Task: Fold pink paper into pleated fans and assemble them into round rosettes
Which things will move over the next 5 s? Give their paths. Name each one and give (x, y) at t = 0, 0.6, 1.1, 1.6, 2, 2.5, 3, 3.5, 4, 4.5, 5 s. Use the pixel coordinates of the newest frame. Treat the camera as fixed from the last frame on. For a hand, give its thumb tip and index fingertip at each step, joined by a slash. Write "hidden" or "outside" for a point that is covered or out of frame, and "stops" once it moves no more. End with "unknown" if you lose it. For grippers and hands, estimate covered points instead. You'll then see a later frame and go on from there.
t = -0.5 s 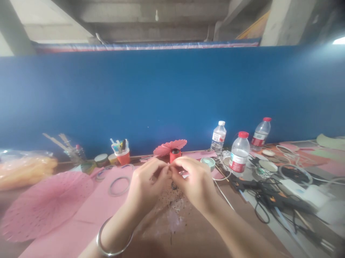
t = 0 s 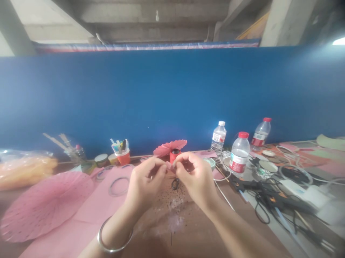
pink pleated paper fan: (169, 166) (150, 148) (144, 150) (141, 151) (152, 149) (177, 156) (180, 171) (161, 192) (158, 178) (169, 165) (169, 164)
white tape backing strip: hidden (189, 146) (189, 148) (220, 153) hidden hidden hidden hidden hidden hidden hidden
left hand: (163, 166)/(168, 169) (124, 148)/(123, 152) (117, 147)/(115, 152) (114, 149)/(112, 152) (124, 148)/(122, 152) (153, 154)/(152, 158) (153, 163)/(157, 162) (162, 163)/(168, 163) (165, 164)/(167, 162) (169, 168)/(172, 166) (169, 168)/(172, 163)
right hand: (178, 164)/(176, 166) (225, 137)/(229, 137) (230, 139)/(235, 139) (225, 142)/(226, 142) (172, 161)/(172, 157) (191, 153)/(188, 153) (185, 149)/(180, 151) (160, 171)/(155, 178) (175, 162)/(170, 162) (175, 162)/(171, 161) (175, 161)/(174, 161)

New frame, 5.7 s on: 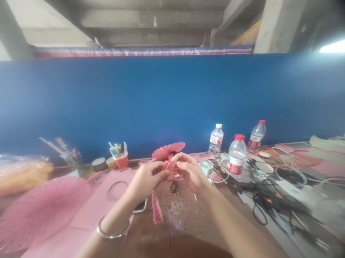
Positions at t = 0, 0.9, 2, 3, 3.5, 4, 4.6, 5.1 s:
pink pleated paper fan: (163, 179) (163, 196) (163, 199) (158, 200) (156, 200) (164, 198) (167, 179) (169, 184)
left hand: (170, 172)/(172, 170) (172, 167)/(178, 172) (169, 165)/(173, 172) (166, 163)/(171, 171) (168, 163)/(171, 172) (166, 162)/(173, 166) (167, 174)/(172, 168) (166, 176)/(169, 176)
right hand: (177, 164)/(175, 162) (177, 158)/(178, 161) (173, 167)/(172, 168) (173, 179)/(167, 165) (176, 169)/(174, 156) (177, 159)/(178, 162) (193, 148)/(195, 150) (191, 150)/(192, 152)

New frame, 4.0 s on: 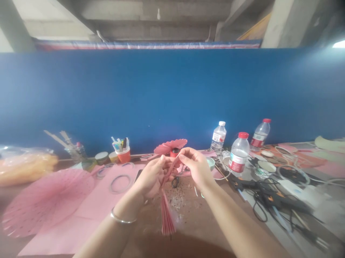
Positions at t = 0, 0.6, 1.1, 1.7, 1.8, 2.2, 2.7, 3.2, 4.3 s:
pink pleated paper fan: (165, 192) (169, 174) (171, 179) (170, 171) (170, 171) (172, 172) (165, 151) (174, 156) (172, 151)
left hand: (169, 157)/(176, 162) (170, 169)/(175, 163) (168, 170)/(171, 171) (163, 166)/(165, 166) (162, 167)/(164, 167) (165, 167)/(167, 167) (161, 158)/(163, 156) (169, 162)/(167, 161) (170, 161)/(167, 157)
right hand: (179, 155)/(180, 157) (196, 144)/(198, 146) (193, 146)/(194, 148) (196, 148)/(198, 145) (196, 150)/(198, 145) (198, 150)/(192, 145) (166, 168)/(166, 160) (177, 159)/(175, 159) (175, 160)/(179, 155)

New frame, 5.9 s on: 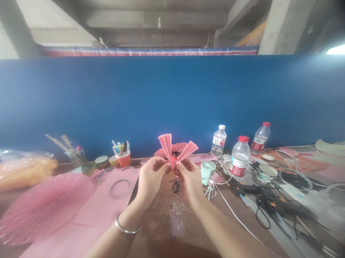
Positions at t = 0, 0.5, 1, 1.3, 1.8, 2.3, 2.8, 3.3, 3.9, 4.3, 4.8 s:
pink pleated paper fan: (174, 155) (179, 153) (184, 153) (185, 154) (184, 155) (185, 156) (187, 160) (175, 158) (170, 169) stops
left hand: (169, 165)/(167, 163) (170, 166)/(170, 161) (170, 167)/(170, 161) (170, 167)/(171, 162) (168, 167)/(171, 161) (168, 166)/(173, 166) (170, 166)/(171, 170) (175, 168)/(174, 166) (171, 165)/(171, 166) (169, 164)/(169, 165) (166, 160)/(169, 160)
right hand: (178, 162)/(179, 160) (177, 162)/(179, 158) (179, 161)/(177, 160) (179, 161)/(176, 159) (175, 163)/(173, 159) (172, 164)/(171, 162) (175, 166)/(178, 164) (177, 161)/(175, 157) (174, 165)/(173, 163) (175, 166)/(174, 165) (175, 166)/(177, 163)

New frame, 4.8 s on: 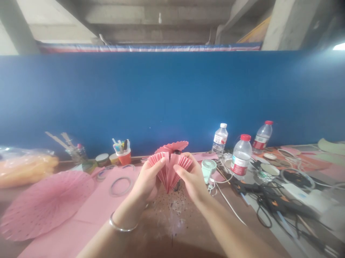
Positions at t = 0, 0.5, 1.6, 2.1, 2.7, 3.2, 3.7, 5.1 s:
left hand: (167, 158)/(170, 159) (166, 157)/(170, 157) (160, 155)/(162, 158) (163, 159)/(168, 159) (165, 160)/(169, 163) (161, 160)/(169, 163) (169, 160)/(171, 162) (166, 159)/(171, 155)
right hand: (176, 165)/(178, 161) (177, 166)/(177, 167) (170, 167)/(168, 162) (166, 170)/(166, 165) (165, 172)/(165, 167) (166, 173)/(167, 168) (172, 166)/(170, 162) (180, 163)/(177, 156)

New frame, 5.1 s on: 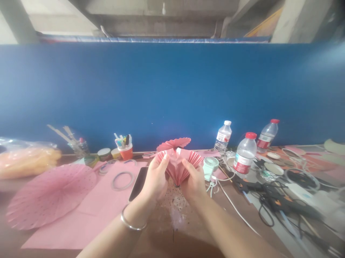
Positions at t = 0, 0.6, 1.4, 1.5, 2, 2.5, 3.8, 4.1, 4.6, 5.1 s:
pink pleated paper fan: (177, 165) (175, 165) (175, 170) (174, 170) (176, 177) (175, 167) (182, 162) (177, 174) (172, 176) (169, 172)
left hand: (169, 154)/(174, 151) (169, 154)/(173, 156) (166, 155)/(173, 157) (168, 155)/(174, 158) (169, 158)/(189, 157) (171, 157)/(178, 162) (177, 173)/(180, 181) (179, 188)/(180, 189) (171, 186)/(170, 186) (164, 184)/(161, 185)
right hand: (183, 159)/(180, 152) (178, 161)/(177, 159) (174, 166)/(173, 167) (173, 166)/(173, 168) (186, 167)/(180, 153) (172, 167)/(172, 163) (180, 163)/(178, 156) (177, 178)/(176, 175) (184, 183)/(182, 179) (185, 182)/(186, 180)

